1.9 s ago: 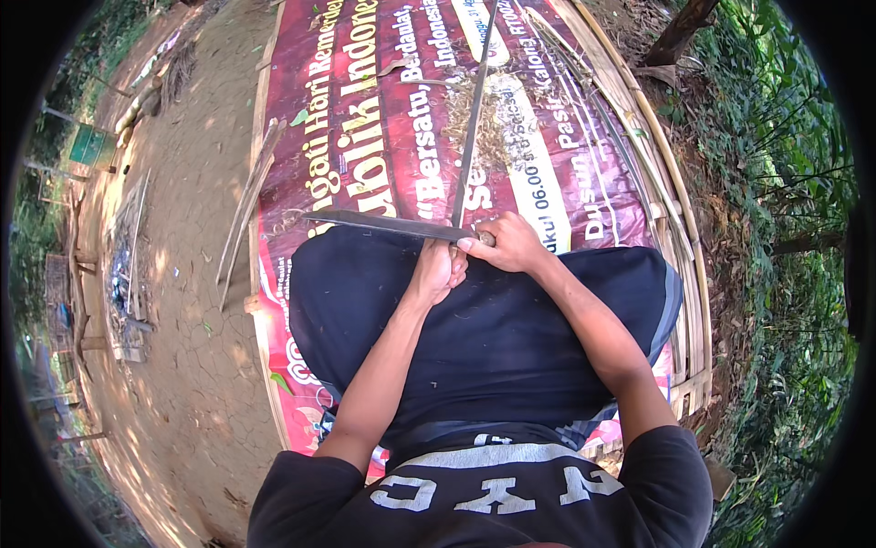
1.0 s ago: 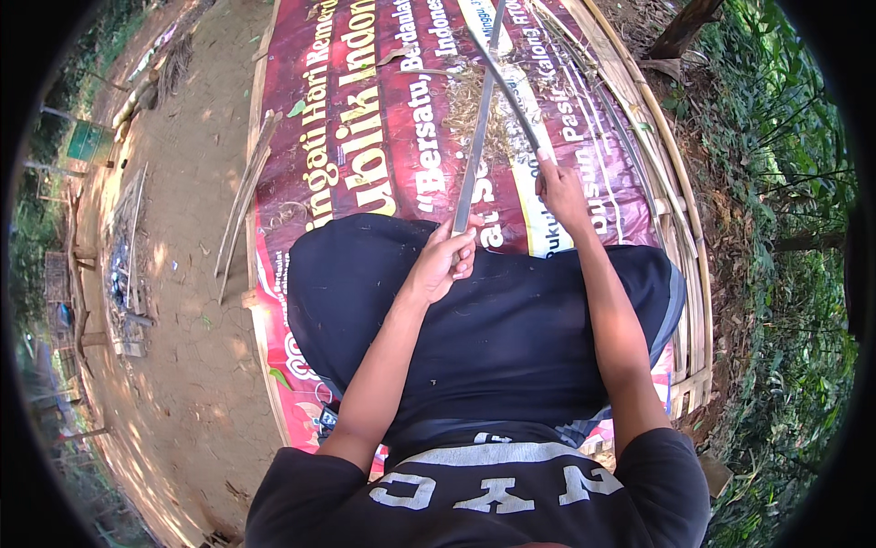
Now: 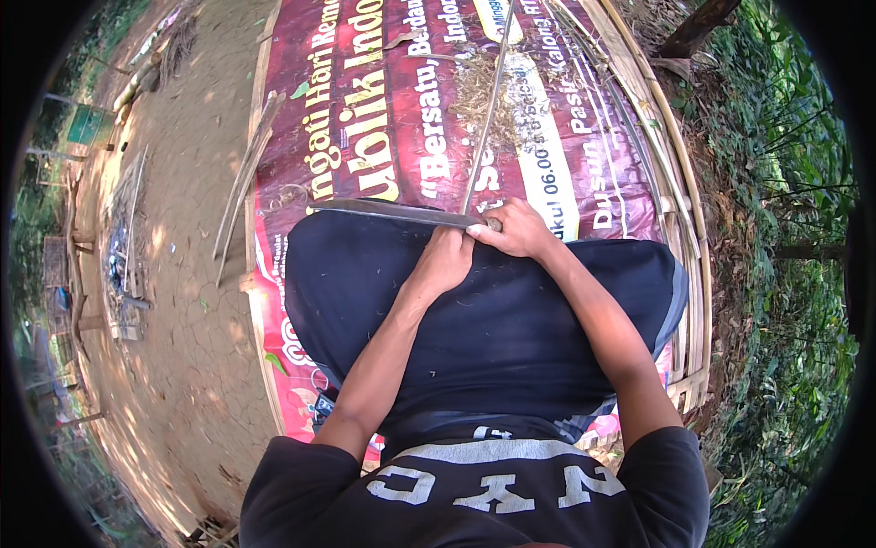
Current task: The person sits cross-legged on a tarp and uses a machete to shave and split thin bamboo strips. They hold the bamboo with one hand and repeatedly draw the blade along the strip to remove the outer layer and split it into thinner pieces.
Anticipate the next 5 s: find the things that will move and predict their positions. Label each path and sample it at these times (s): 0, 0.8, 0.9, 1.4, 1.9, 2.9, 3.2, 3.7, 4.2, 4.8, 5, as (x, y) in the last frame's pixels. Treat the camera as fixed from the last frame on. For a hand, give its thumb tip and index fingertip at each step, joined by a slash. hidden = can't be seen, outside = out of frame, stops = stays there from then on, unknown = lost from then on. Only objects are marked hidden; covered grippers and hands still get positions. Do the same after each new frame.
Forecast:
machete: (408, 214) (583, 99) (534, 105) (409, 209) (430, 186) (419, 192) (415, 203) (421, 203) (598, 106) (426, 176) (418, 186)
long thin bamboo strip: (489, 116) (490, 106) (494, 105) (494, 110) (493, 107) (492, 99) (491, 94) (490, 105) stops
left hand: (471, 229)/(474, 226) (475, 217)/(467, 226) (479, 220)/(476, 232) (470, 223)/(470, 222) (469, 224)/(458, 226) (468, 215)/(476, 223) (460, 219)/(459, 217) (455, 225)/(449, 218) (461, 218)/(456, 224) (451, 204)/(466, 215) (449, 203)/(465, 216)
right hand: (470, 231)/(489, 227) (589, 139)/(588, 173) (557, 146)/(566, 180) (466, 224)/(497, 223) (485, 207)/(507, 204) (474, 214)/(501, 215) (468, 224)/(498, 223) (478, 220)/(498, 211) (598, 147)/(604, 166) (478, 202)/(502, 209) (474, 210)/(490, 205)

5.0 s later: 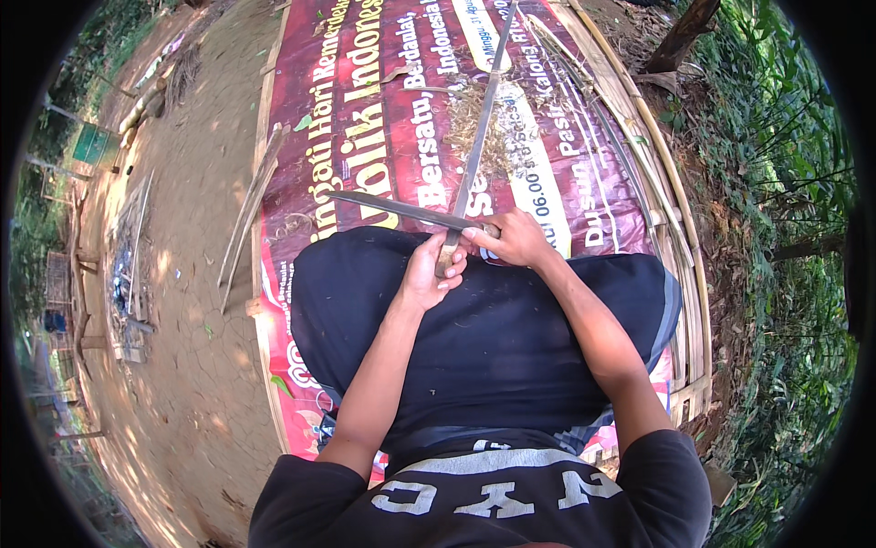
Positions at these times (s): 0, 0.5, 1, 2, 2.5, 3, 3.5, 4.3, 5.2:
machete: (416, 214) (423, 212) (415, 226) (484, 160) (450, 167) (407, 233) (474, 161) (451, 182) (415, 226)
left hand: (445, 230)/(461, 241) (451, 227)/(466, 252) (456, 237)/(459, 260) (444, 237)/(455, 261) (458, 227)/(475, 246) (455, 235)/(460, 258) (455, 238)/(465, 264) (447, 235)/(459, 259) (445, 235)/(465, 256)
right hand: (468, 235)/(484, 230) (472, 233)/(497, 231) (470, 240)/(485, 230) (512, 190)/(527, 196) (492, 201)/(514, 220) (462, 250)/(487, 248) (507, 190)/(529, 207) (495, 209)/(523, 218) (467, 240)/(489, 244)

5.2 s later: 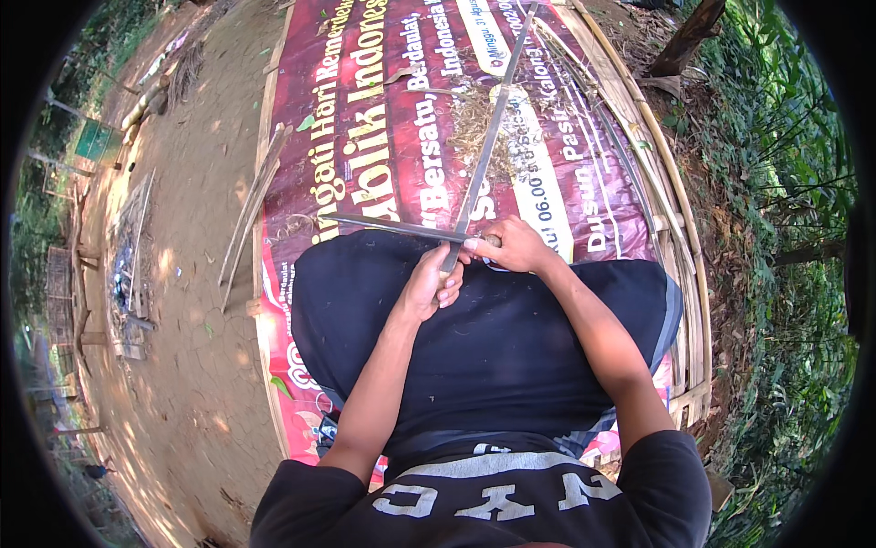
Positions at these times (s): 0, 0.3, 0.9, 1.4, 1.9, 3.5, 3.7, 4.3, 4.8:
machete: (416, 229) (436, 194) (497, 146) (422, 213) (430, 201) (420, 216) (481, 152) (416, 231) (441, 203)
right hand: (468, 244)/(490, 248) (483, 222)/(503, 233) (521, 188)/(538, 194) (474, 233)/(501, 237) (477, 231)/(496, 229) (473, 235)/(494, 235) (510, 193)/(531, 203) (474, 238)/(496, 234) (486, 226)/(504, 230)

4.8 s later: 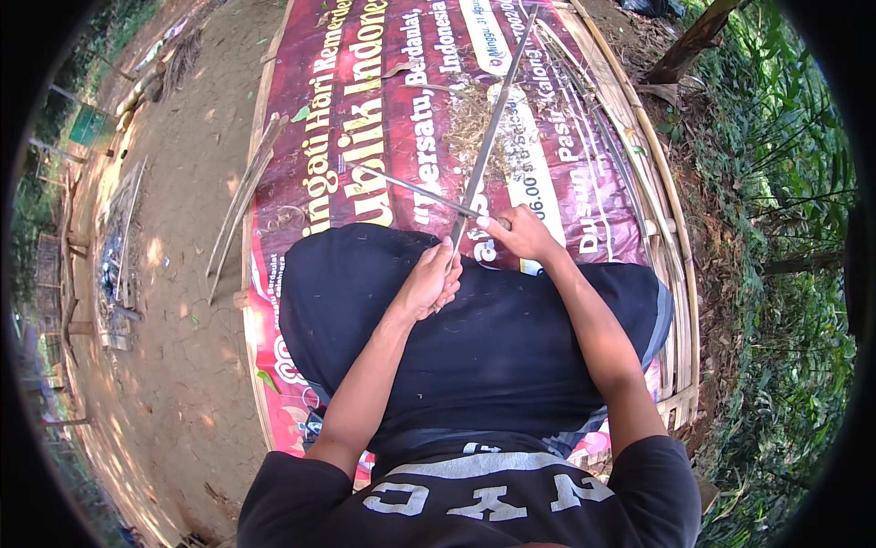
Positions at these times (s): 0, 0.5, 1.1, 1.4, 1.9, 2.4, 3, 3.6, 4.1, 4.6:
machete: (437, 199) (419, 217) (444, 203) (555, 141) (419, 203) (421, 223) (442, 211) (627, 135) (453, 182) (420, 221)
long thin bamboo strip: (490, 137) (492, 135) (490, 132) (488, 132) (479, 149) (489, 139) (482, 151) (476, 152) (485, 150) (488, 137)
left hand: (449, 238)/(458, 265) (449, 237)/(455, 264) (450, 229)/(455, 255) (450, 236)/(456, 262) (442, 233)/(449, 262) (444, 240)/(449, 270) (446, 235)/(450, 264) (445, 228)/(461, 249) (457, 237)/(475, 254) (455, 244)/(457, 261)
right hand: (481, 224)/(498, 230) (476, 232)/(496, 230) (494, 217)/(517, 216) (571, 181)/(588, 202) (470, 233)/(493, 240) (473, 241)/(483, 228) (489, 226)/(511, 217) (620, 164)/(612, 195) (493, 207)/(518, 223) (470, 241)/(492, 239)

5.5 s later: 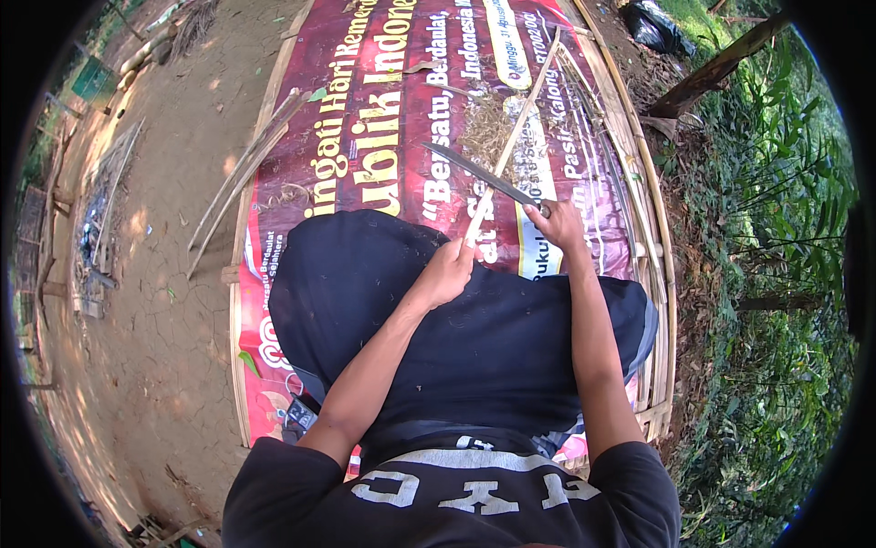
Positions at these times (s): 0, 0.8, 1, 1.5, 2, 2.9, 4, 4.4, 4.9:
machete: (486, 177) (512, 151) (497, 168) (569, 136) (576, 137) (461, 193) (470, 194) (442, 218) (460, 213)
long thin bamboo strip: (508, 148) (511, 135) (515, 135) (511, 139) (514, 157) (525, 157) (522, 161) (519, 161) (523, 147)
right hand: (522, 207)/(544, 220) (551, 187)/(571, 204) (526, 201)/(549, 221) (569, 172)/(574, 196) (584, 173)/(573, 213) (499, 225)/(524, 241) (504, 220)/(533, 239) (490, 239)/(508, 254) (500, 233)/(519, 239)

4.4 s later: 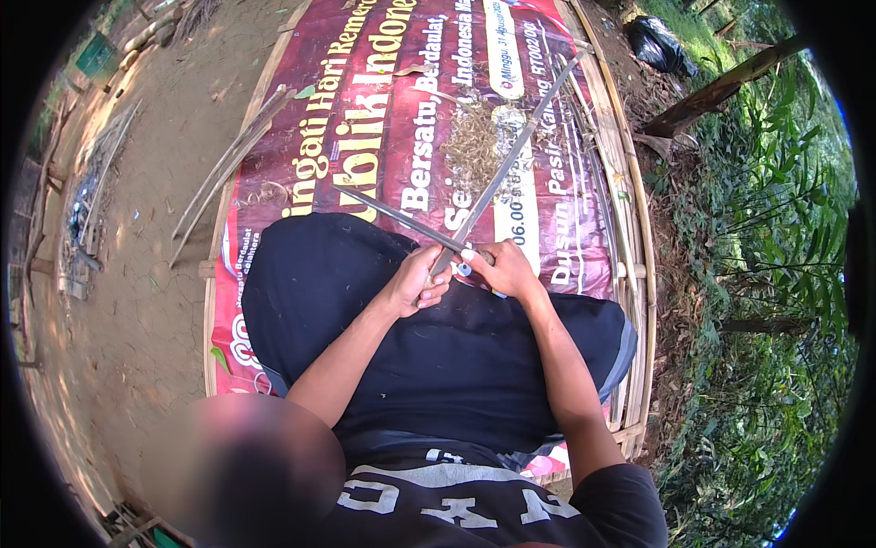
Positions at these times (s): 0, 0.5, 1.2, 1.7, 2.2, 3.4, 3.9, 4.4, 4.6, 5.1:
machete: (418, 227) (438, 223) (414, 229) (410, 244) (434, 232) (401, 236) (547, 158) (479, 163) stops
left hand: (442, 246)/(457, 265) (439, 244)/(443, 270) (447, 249)/(450, 267) (442, 249)/(441, 273) (443, 245)/(442, 266) (442, 256)/(438, 273) (448, 253)/(451, 274) (448, 254)/(460, 251) stops
right hand: (465, 252)/(484, 268) (477, 246)/(497, 253) (463, 259)/(484, 270) (455, 271)/(478, 274) (487, 246)/(506, 249) (446, 269)/(465, 270) (553, 201)/(548, 236) (502, 215)/(501, 251) stops

